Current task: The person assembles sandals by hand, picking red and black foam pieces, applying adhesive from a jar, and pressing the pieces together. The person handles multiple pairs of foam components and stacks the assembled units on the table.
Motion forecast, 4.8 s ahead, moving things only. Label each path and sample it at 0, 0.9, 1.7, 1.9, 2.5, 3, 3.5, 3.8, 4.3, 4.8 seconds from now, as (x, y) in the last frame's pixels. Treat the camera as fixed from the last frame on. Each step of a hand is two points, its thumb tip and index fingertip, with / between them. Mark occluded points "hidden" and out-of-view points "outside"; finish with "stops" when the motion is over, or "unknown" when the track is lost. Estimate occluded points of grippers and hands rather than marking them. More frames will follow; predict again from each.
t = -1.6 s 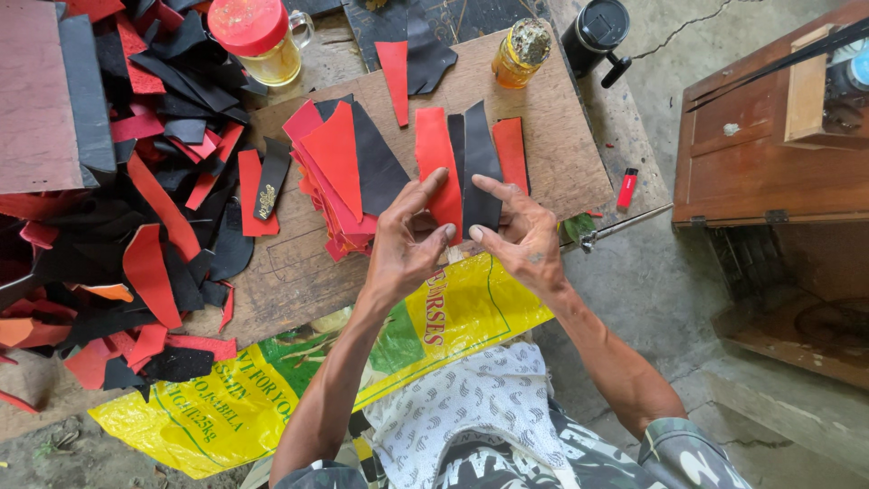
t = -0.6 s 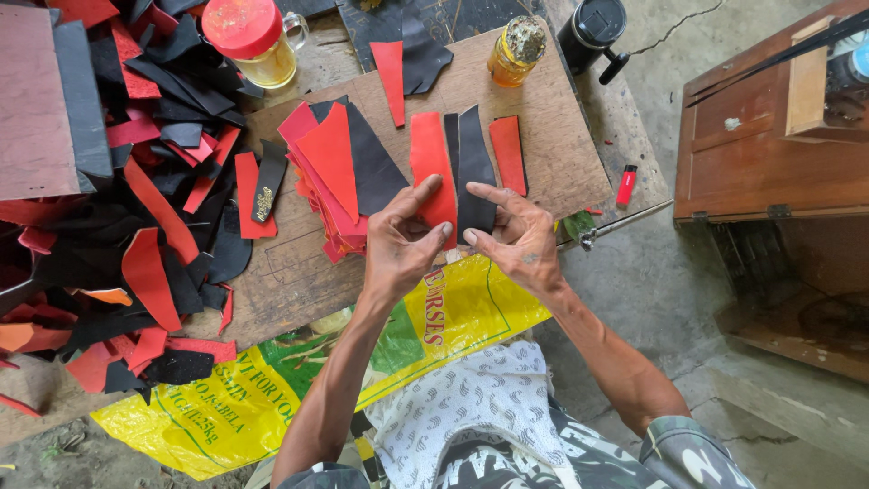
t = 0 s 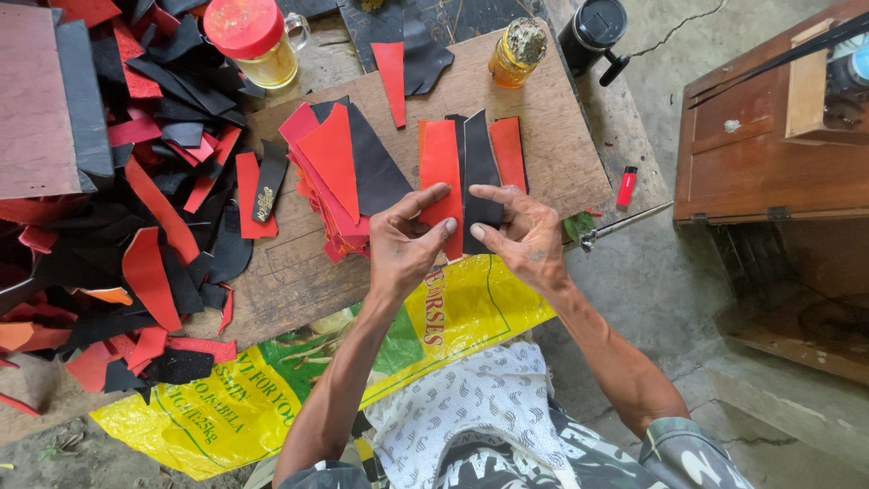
long red foam piece: (440, 186) (442, 199) (445, 205) (448, 211) (446, 218) (446, 218) (445, 218) (443, 225) (445, 225) (448, 236)
long black foam piece: (481, 181) (482, 191) (482, 201) (483, 208) (481, 219) (478, 222) (476, 225) (473, 232) (476, 238) (476, 246)

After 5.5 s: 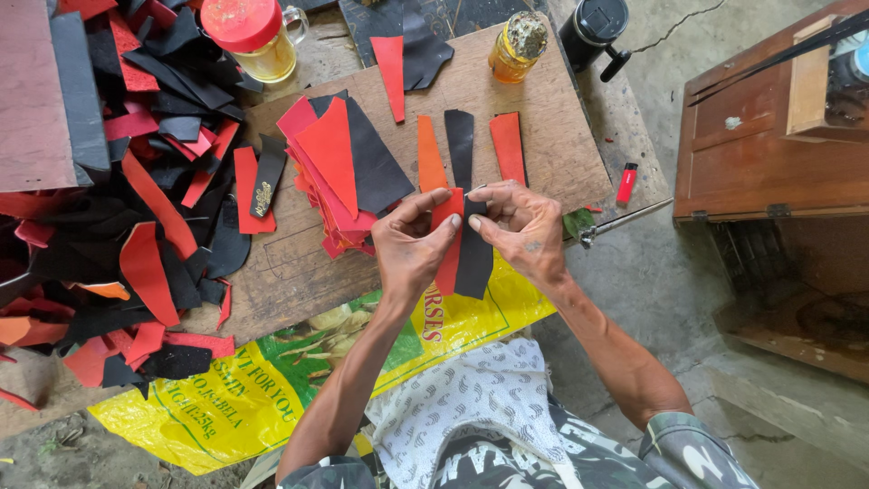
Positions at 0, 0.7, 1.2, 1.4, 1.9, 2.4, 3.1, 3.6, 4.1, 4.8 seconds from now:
long red foam piece: (448, 238) (452, 246) (452, 246) (452, 245) (455, 249) (458, 242) (454, 244) (452, 245) (449, 236) (445, 220)
long black foam piece: (475, 247) (477, 251) (478, 251) (478, 248) (482, 252) (492, 240) (488, 242) (482, 249) (483, 234) (478, 217)
left hand: (456, 218)/(447, 192) (460, 212)/(447, 191) (461, 213)/(449, 194) (461, 213)/(449, 195) (467, 220)/(458, 209) (462, 216)/(441, 184) (461, 220)/(442, 193) (460, 229)/(454, 197) (463, 219)/(442, 183) (461, 216)/(438, 185)
right hand: (474, 220)/(475, 196) (483, 212)/(485, 197) (480, 212)/(485, 199) (481, 215)/(485, 201) (483, 222)/(495, 178) (485, 217)/(499, 164) (479, 220)/(487, 166) (475, 235)/(474, 182) (479, 225)/(490, 165) (471, 228)/(484, 166)

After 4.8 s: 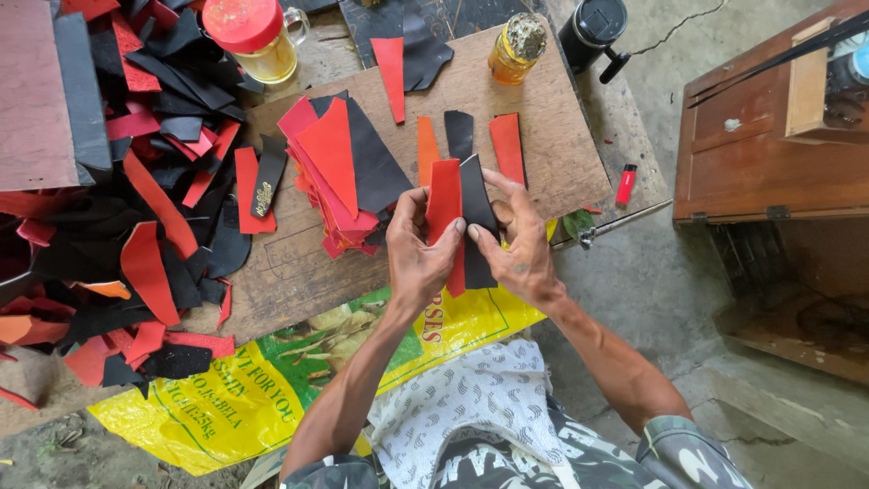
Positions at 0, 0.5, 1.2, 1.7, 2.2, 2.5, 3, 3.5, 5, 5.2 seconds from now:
long red foam piece: (447, 221) (450, 203) (434, 198) (337, 163) stops
long black foam piece: (479, 219) (483, 207) (470, 197) (373, 162) stops
short red foam piece: (508, 148) (508, 148) (508, 148) (508, 148) (508, 148) (508, 148) (529, 146) (453, 201) (492, 203) (491, 209)
left hand: (463, 218)/(441, 187) (466, 235)/(440, 196) (446, 266)/(406, 218) (349, 197)/(331, 165) (416, 213)/(415, 198) (514, 212)/(521, 183) (502, 218)/(509, 191) (455, 223)/(455, 200) (458, 250)/(450, 210) (460, 246)/(455, 200)
right hand: (473, 230)/(486, 168) (469, 221)/(497, 159) (458, 207)/(489, 135) (488, 200)/(495, 200) (547, 174)/(552, 157) (539, 175)/(550, 142) (519, 176)/(551, 128) (465, 246)/(463, 205) (494, 237)/(492, 204) (493, 242)/(492, 203)

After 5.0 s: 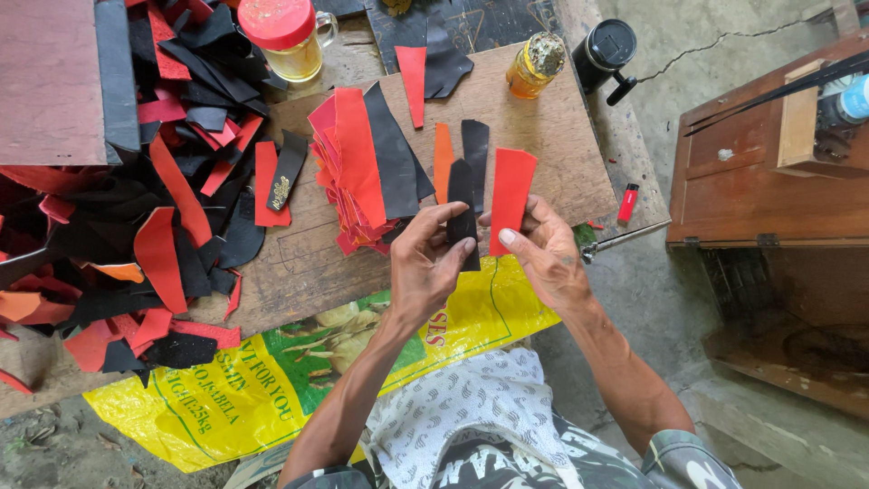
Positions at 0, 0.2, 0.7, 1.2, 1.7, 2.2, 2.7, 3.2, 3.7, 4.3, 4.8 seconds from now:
short black foam piece: (462, 213) (469, 207) (472, 201) (471, 198) (471, 198) (470, 197) (469, 197) (474, 201) (475, 201) (474, 206) (473, 208)
left hand: (469, 245)/(464, 206) (470, 242)/(469, 197) (474, 246)/(471, 191) (471, 247)/(470, 186) (473, 246)/(469, 187) (475, 247)/(468, 184) (476, 248)/(468, 182) (481, 240)/(471, 187) (481, 240)/(471, 190) (482, 236)/(473, 196) (482, 237)/(473, 197)
right hand: (505, 235)/(504, 204) (503, 240)/(504, 203) (497, 241)/(547, 161) (496, 239)/(507, 180) (493, 240)/(504, 181) (494, 247)/(500, 188) (494, 245)/(502, 187) (500, 244)/(506, 191) (500, 247)/(506, 192) (502, 246)/(505, 199) (499, 247)/(503, 200)

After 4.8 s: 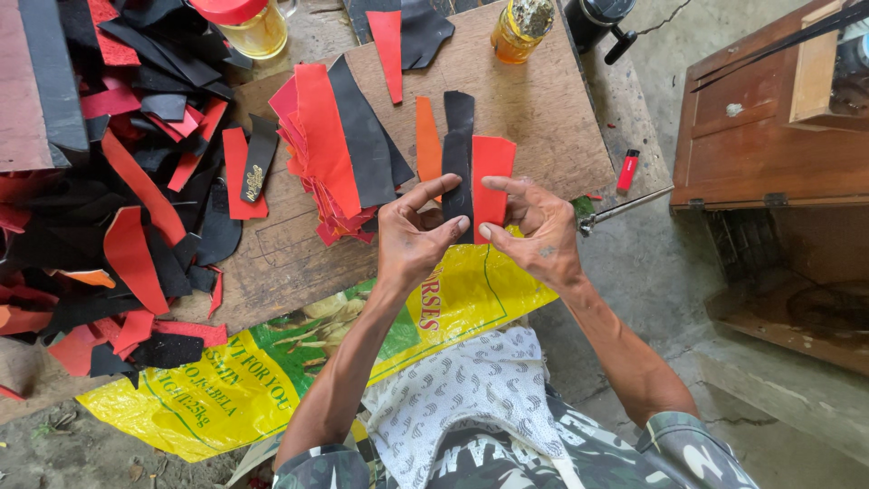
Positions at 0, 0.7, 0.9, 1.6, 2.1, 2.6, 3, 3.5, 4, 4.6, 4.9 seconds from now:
short red foam piece: (490, 190) (499, 199) (497, 198) (496, 195) (495, 199) (500, 205) (495, 206) (494, 215) (492, 215) (491, 224) (488, 227)
short black foam piece: (456, 190) (465, 195) (463, 195) (461, 193) (462, 195) (467, 203) (463, 203) (464, 213) (463, 213) (461, 222) (458, 225)

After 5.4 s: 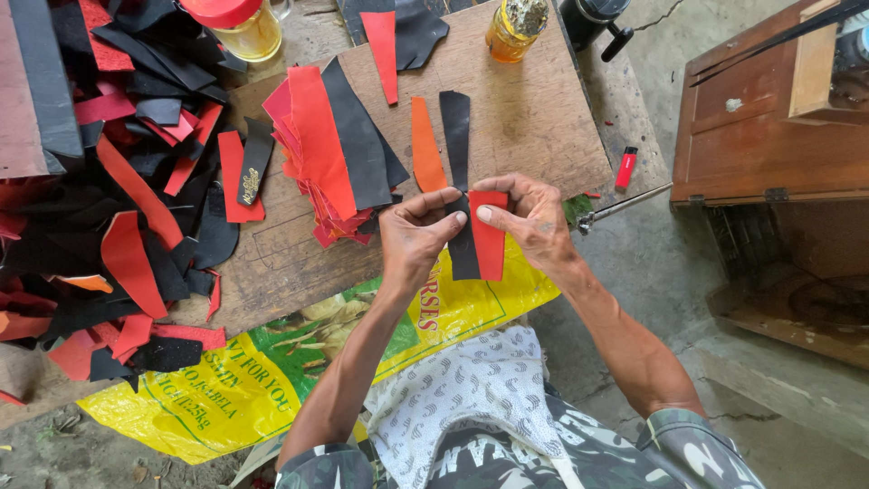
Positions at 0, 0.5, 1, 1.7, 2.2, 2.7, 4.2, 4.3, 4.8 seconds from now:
short red foam piece: (489, 235) (487, 236) (486, 238) (488, 244) (485, 241) (492, 241) (458, 274) (446, 265) (360, 156)
short black foam piece: (462, 235) (460, 236) (458, 237) (458, 243) (455, 240) (462, 238) (427, 285) (413, 280) (336, 171)
left hand: (462, 216)/(457, 194) (463, 217)/(458, 195) (461, 217)/(456, 196) (457, 209)/(451, 192) (459, 206)/(452, 188) (465, 206)/(459, 189) (424, 263)/(408, 241) (411, 264)/(395, 241) (287, 159)/(228, 125)
right hand: (482, 212)/(480, 188) (480, 214)/(479, 192) (478, 216)/(478, 192) (481, 212)/(481, 193) (478, 210)/(480, 191) (488, 208)/(485, 185) (442, 281)/(454, 206) (427, 284)/(439, 211) (356, 173)/(374, 85)

